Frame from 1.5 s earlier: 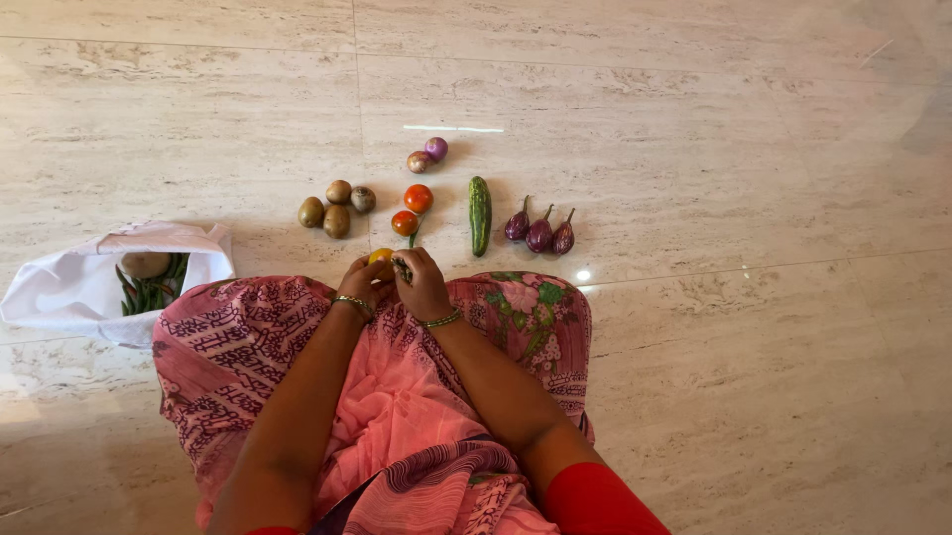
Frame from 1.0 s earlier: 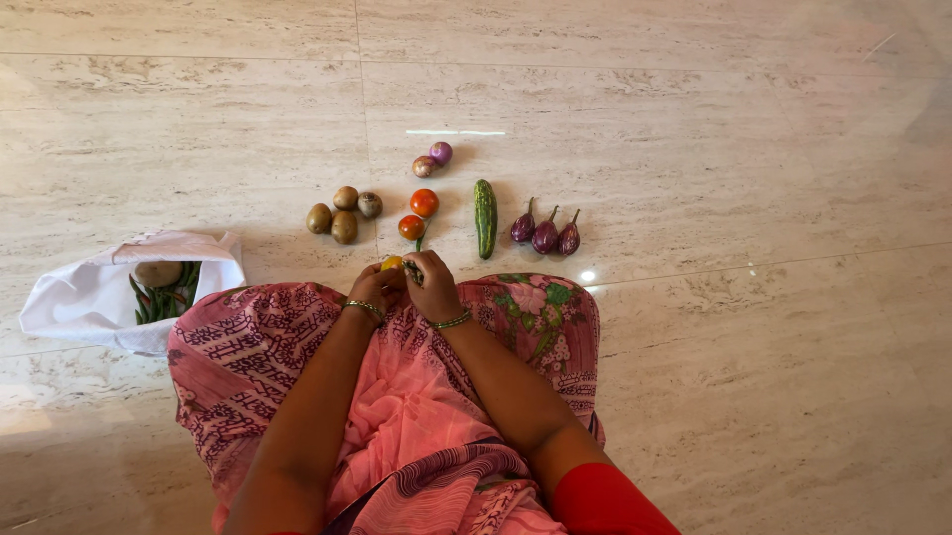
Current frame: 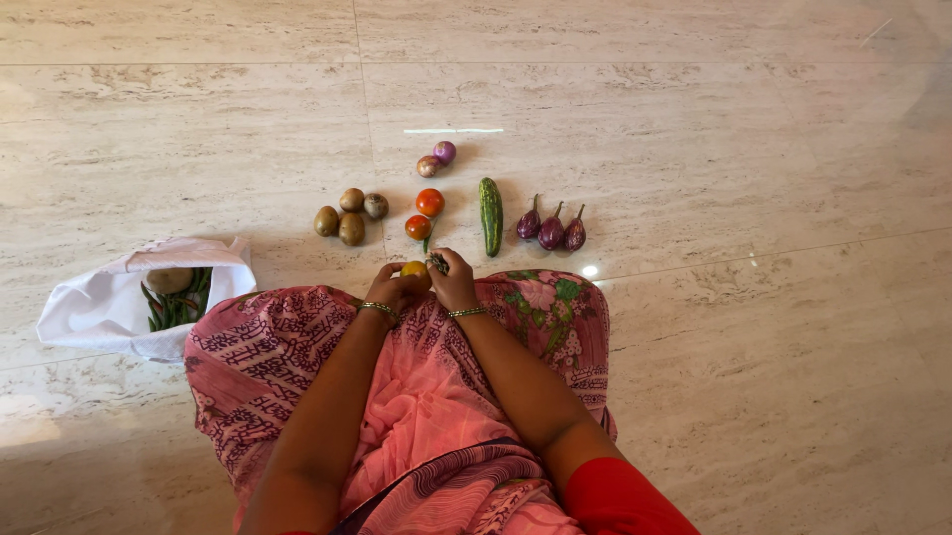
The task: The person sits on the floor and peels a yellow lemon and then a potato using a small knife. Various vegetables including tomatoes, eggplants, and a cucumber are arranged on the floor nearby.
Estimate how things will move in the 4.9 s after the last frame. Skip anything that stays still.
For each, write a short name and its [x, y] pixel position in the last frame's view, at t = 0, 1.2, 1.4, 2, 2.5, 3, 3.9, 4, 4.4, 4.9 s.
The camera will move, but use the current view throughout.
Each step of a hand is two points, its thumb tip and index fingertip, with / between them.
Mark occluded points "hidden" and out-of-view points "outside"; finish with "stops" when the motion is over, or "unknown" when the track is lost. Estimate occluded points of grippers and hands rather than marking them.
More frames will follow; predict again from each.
small dark speckled knife: [439, 263] [422, 270] [433, 264] [423, 272] [428, 267] [433, 266] [433, 263] [426, 267] stops

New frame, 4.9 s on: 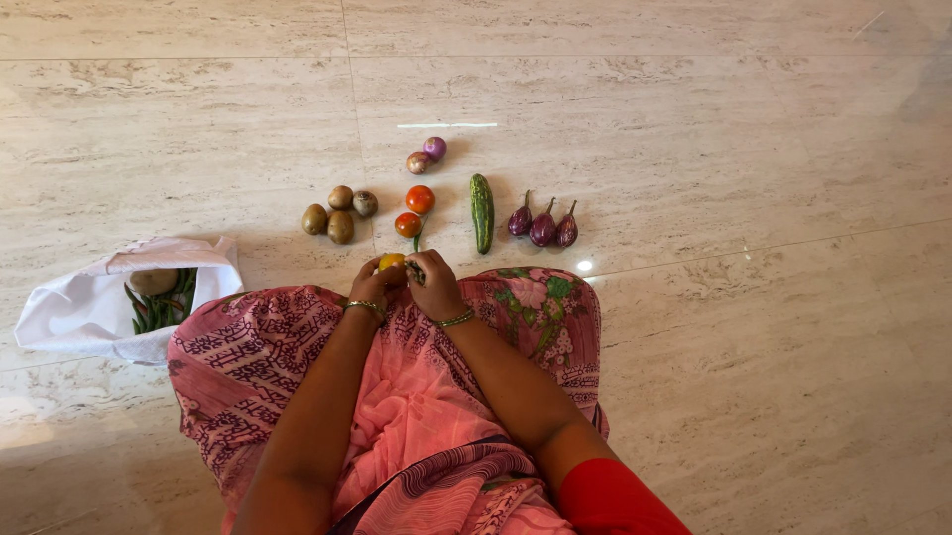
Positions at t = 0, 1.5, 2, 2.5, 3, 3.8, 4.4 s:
small dark speckled knife: [415, 272] [429, 263] [413, 273] [425, 265] [405, 276] [433, 262] [408, 272]
left hand: [395, 264]/[389, 255] [406, 272]/[398, 260] [396, 265]/[389, 257] [406, 271]/[398, 260] [391, 264]/[386, 257] [411, 280]/[404, 264] [397, 268]/[389, 258]
right hand: [409, 272]/[409, 259] [420, 263]/[422, 253] [408, 272]/[406, 260] [420, 266]/[421, 254] [411, 285]/[401, 266] [425, 263]/[427, 253] [412, 281]/[403, 256]

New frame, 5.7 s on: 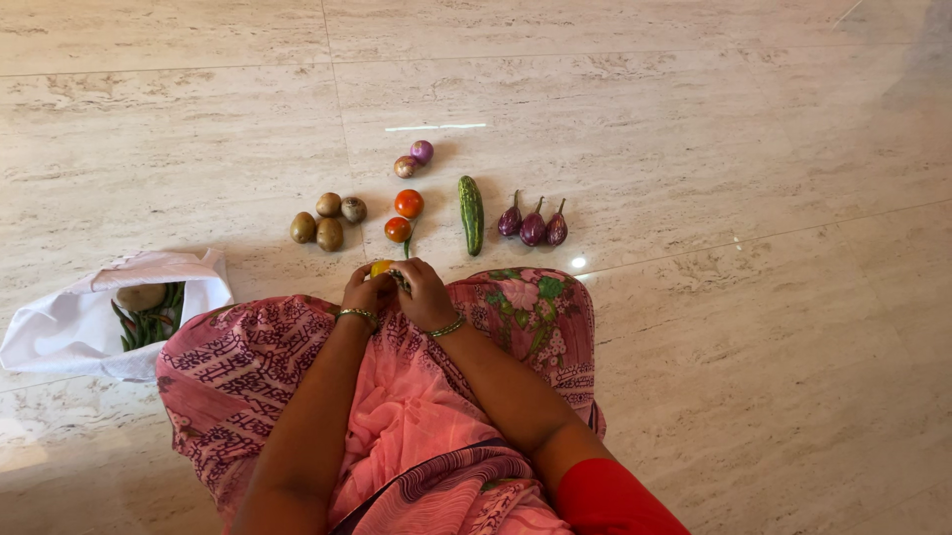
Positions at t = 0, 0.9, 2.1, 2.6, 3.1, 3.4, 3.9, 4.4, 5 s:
yellow lemon: [382, 270] [393, 273] [407, 276] [392, 264] [394, 270] [390, 268] [394, 273] [375, 269] [382, 273]
small dark speckled knife: [400, 279] [420, 263] [423, 261] [415, 263] [417, 265] [412, 265] [419, 262] [393, 280] [403, 277]
left hand: [386, 273]/[380, 264] [397, 279]/[387, 263] [418, 290]/[407, 265] [403, 272]/[383, 250] [407, 280]/[389, 255] [401, 277]/[383, 254] [403, 283]/[389, 258] [378, 274]/[364, 259] [386, 280]/[374, 263]
right hand: [403, 286]/[393, 265] [411, 266]/[414, 256] [417, 260]/[414, 253] [412, 262]/[410, 249] [411, 260]/[409, 251] [408, 263]/[407, 251] [412, 257]/[411, 251] [394, 283]/[388, 264] [399, 279]/[397, 262]

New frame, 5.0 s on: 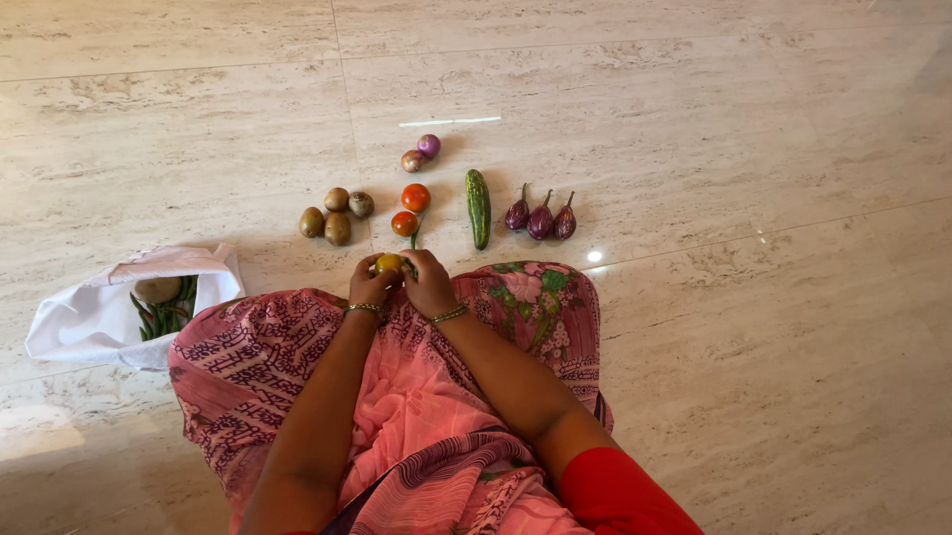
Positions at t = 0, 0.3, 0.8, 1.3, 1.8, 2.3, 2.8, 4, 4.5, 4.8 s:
left hand: [394, 271]/[382, 255] [392, 270]/[383, 258] [392, 266]/[385, 256] [405, 272]/[399, 258] [406, 276]/[400, 259] [395, 271]/[387, 259] [396, 270]/[386, 258] [395, 269]/[384, 257] [397, 269]/[386, 255] [411, 279]/[398, 259]

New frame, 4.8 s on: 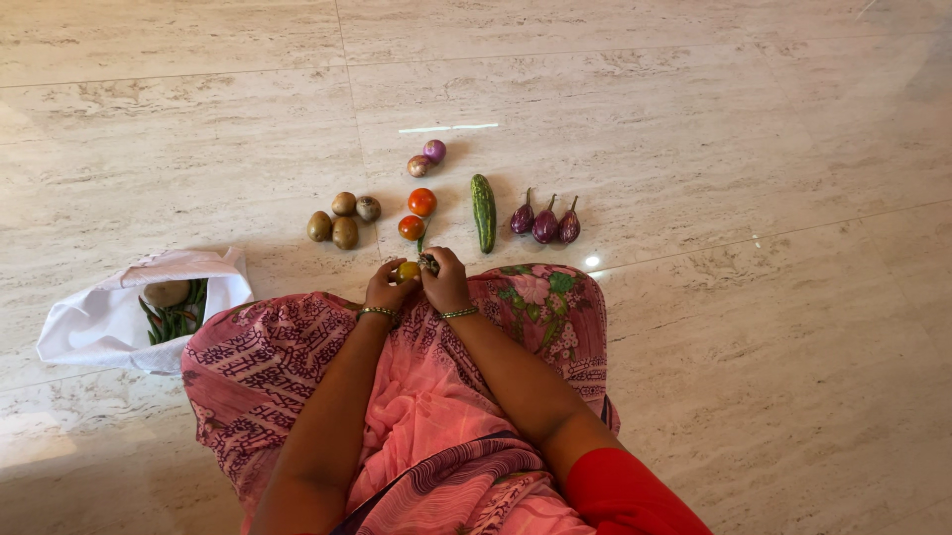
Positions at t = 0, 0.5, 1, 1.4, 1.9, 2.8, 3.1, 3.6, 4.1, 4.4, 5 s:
left hand: [418, 278]/[405, 259] [411, 274]/[398, 258] [406, 270]/[395, 258] [411, 275]/[399, 259] [408, 272]/[396, 257] [408, 272]/[397, 257] [400, 266]/[389, 255] [400, 264]/[392, 255] [405, 270]/[395, 260] [400, 266]/[393, 259] [413, 274]/[401, 257]

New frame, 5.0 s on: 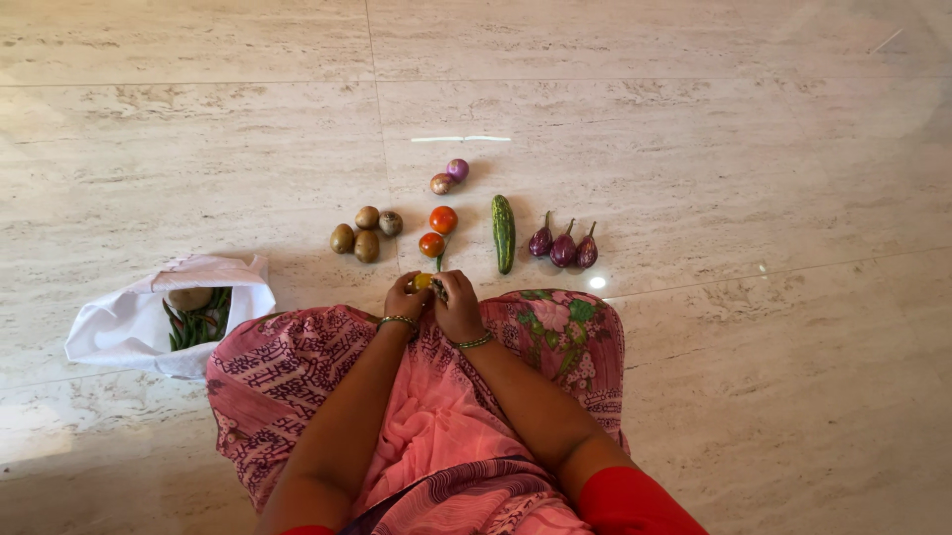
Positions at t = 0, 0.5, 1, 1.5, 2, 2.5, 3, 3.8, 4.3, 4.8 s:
yellow lemon: [424, 282] [426, 291] [436, 287] [441, 294] [423, 287] [430, 293] [421, 286] [415, 286] [426, 292] [442, 279]
small dark speckled knife: [439, 290] [444, 289] [463, 279] [463, 279] [443, 289] [453, 281] [442, 286] [441, 284] [449, 281] [457, 278]
left hand: [431, 287]/[419, 270] [435, 292]/[426, 277] [446, 297]/[432, 272] [451, 304]/[440, 280] [433, 290]/[417, 276] [440, 297]/[424, 280] [429, 289]/[415, 276] [419, 285]/[409, 279] [435, 297]/[418, 282] [435, 299]/[414, 262]
right hand: [438, 291]/[436, 276] [441, 292]/[440, 277] [454, 279]/[455, 272] [455, 280]/[457, 274] [439, 288]/[439, 276] [446, 282]/[449, 273] [437, 287]/[438, 274] stops

